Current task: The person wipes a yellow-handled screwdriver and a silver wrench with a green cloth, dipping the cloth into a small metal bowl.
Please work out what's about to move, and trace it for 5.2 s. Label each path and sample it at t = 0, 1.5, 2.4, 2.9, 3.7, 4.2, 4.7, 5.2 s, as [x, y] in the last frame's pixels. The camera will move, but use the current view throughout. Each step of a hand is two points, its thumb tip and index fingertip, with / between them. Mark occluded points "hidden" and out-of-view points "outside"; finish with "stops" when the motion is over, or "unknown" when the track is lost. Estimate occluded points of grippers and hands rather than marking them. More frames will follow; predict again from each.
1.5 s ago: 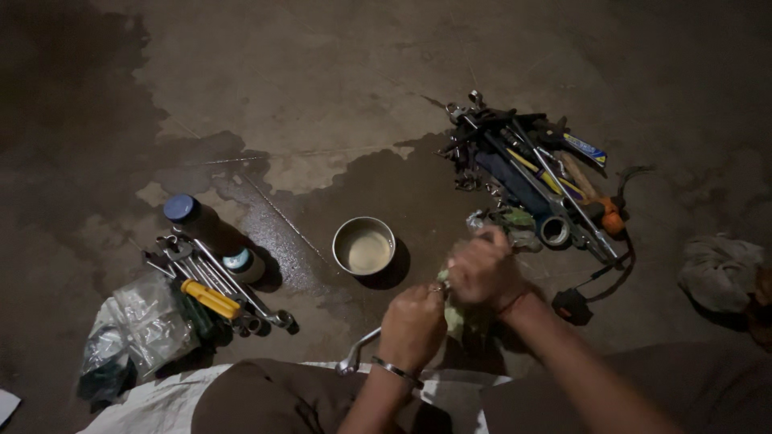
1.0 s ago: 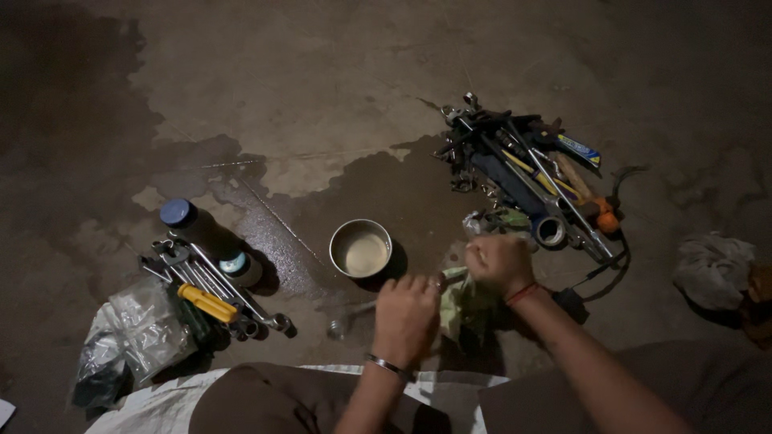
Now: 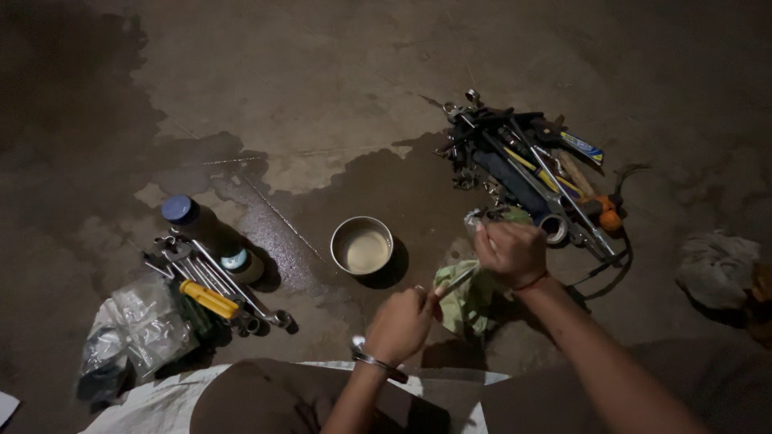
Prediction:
silver ring wrench: [442, 291] [446, 279] [435, 286] [441, 274] [427, 259] [469, 269] [439, 252] [457, 261]
green cloth: [470, 299] [458, 308] [444, 311] [462, 299] [453, 305] [465, 272] [447, 292] [473, 280]
left hand: [440, 290]/[436, 318] [422, 268]/[416, 305] [400, 266]/[417, 313] [394, 269]/[410, 306] [383, 261]/[405, 283] [443, 284]/[440, 284] [416, 270]/[414, 269] [437, 283]/[434, 282]
right hand: [484, 225]/[497, 250] [461, 240]/[467, 257] [427, 270]/[440, 267] [480, 230]/[485, 220] [441, 253]/[431, 245] [489, 216]/[474, 214] [454, 248]/[447, 246] [501, 218]/[478, 214]

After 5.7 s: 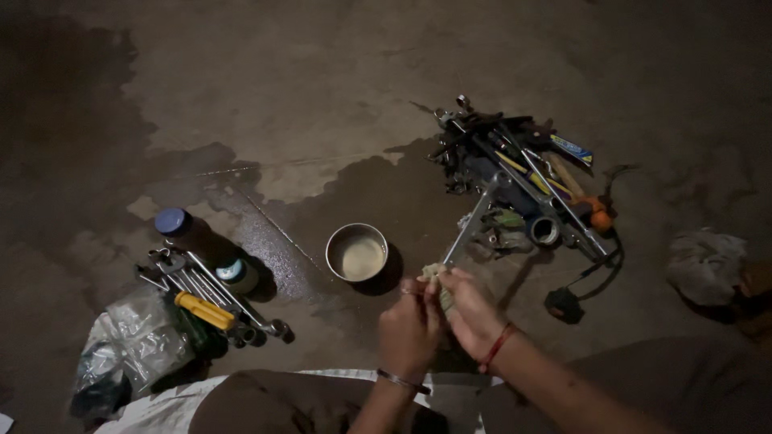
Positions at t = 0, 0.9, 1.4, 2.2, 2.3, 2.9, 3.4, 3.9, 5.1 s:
silver ring wrench: [450, 262] [454, 257] [425, 286] [384, 275] [386, 271] [393, 271] [391, 275] [395, 270] [396, 277]
green cloth: [439, 287] [451, 289] [449, 320] [480, 277] [479, 273] [438, 301] [435, 301] [442, 295] [444, 282]
left hand: [432, 290]/[425, 289] [443, 300]/[437, 296] [424, 291]/[421, 258] [370, 276]/[357, 286] [369, 274]/[360, 286] [380, 269]/[377, 284] [377, 274]/[372, 281] [379, 269]/[383, 282] [397, 280]/[378, 295]
right hand: [442, 269]/[433, 273] [448, 257]/[441, 264] [448, 300]/[440, 291] [513, 216]/[504, 193] [509, 223]/[510, 194] [429, 258]/[414, 234] [423, 260]/[412, 239] [433, 251]/[420, 225] [459, 246]/[466, 222]

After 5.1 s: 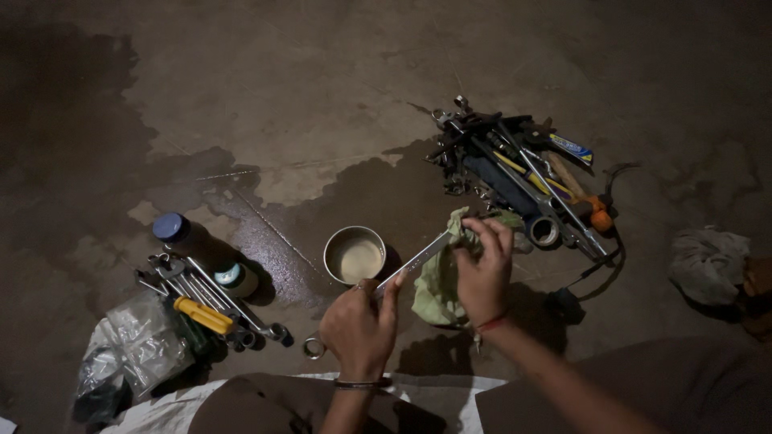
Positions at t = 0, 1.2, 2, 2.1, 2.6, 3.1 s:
green cloth: [442, 283] [443, 287] [441, 294] [440, 288] [459, 273] [447, 280]
left hand: [394, 282]/[376, 296] [385, 283]/[365, 284] [389, 285]/[367, 294] [390, 283]/[368, 290] [396, 285]/[375, 274] [396, 286]/[387, 287]
right hand: [457, 247]/[463, 223] [452, 244]/[443, 244] [448, 255]/[445, 245] [452, 248]/[443, 243] [497, 215]/[483, 209] [463, 237]/[456, 214]

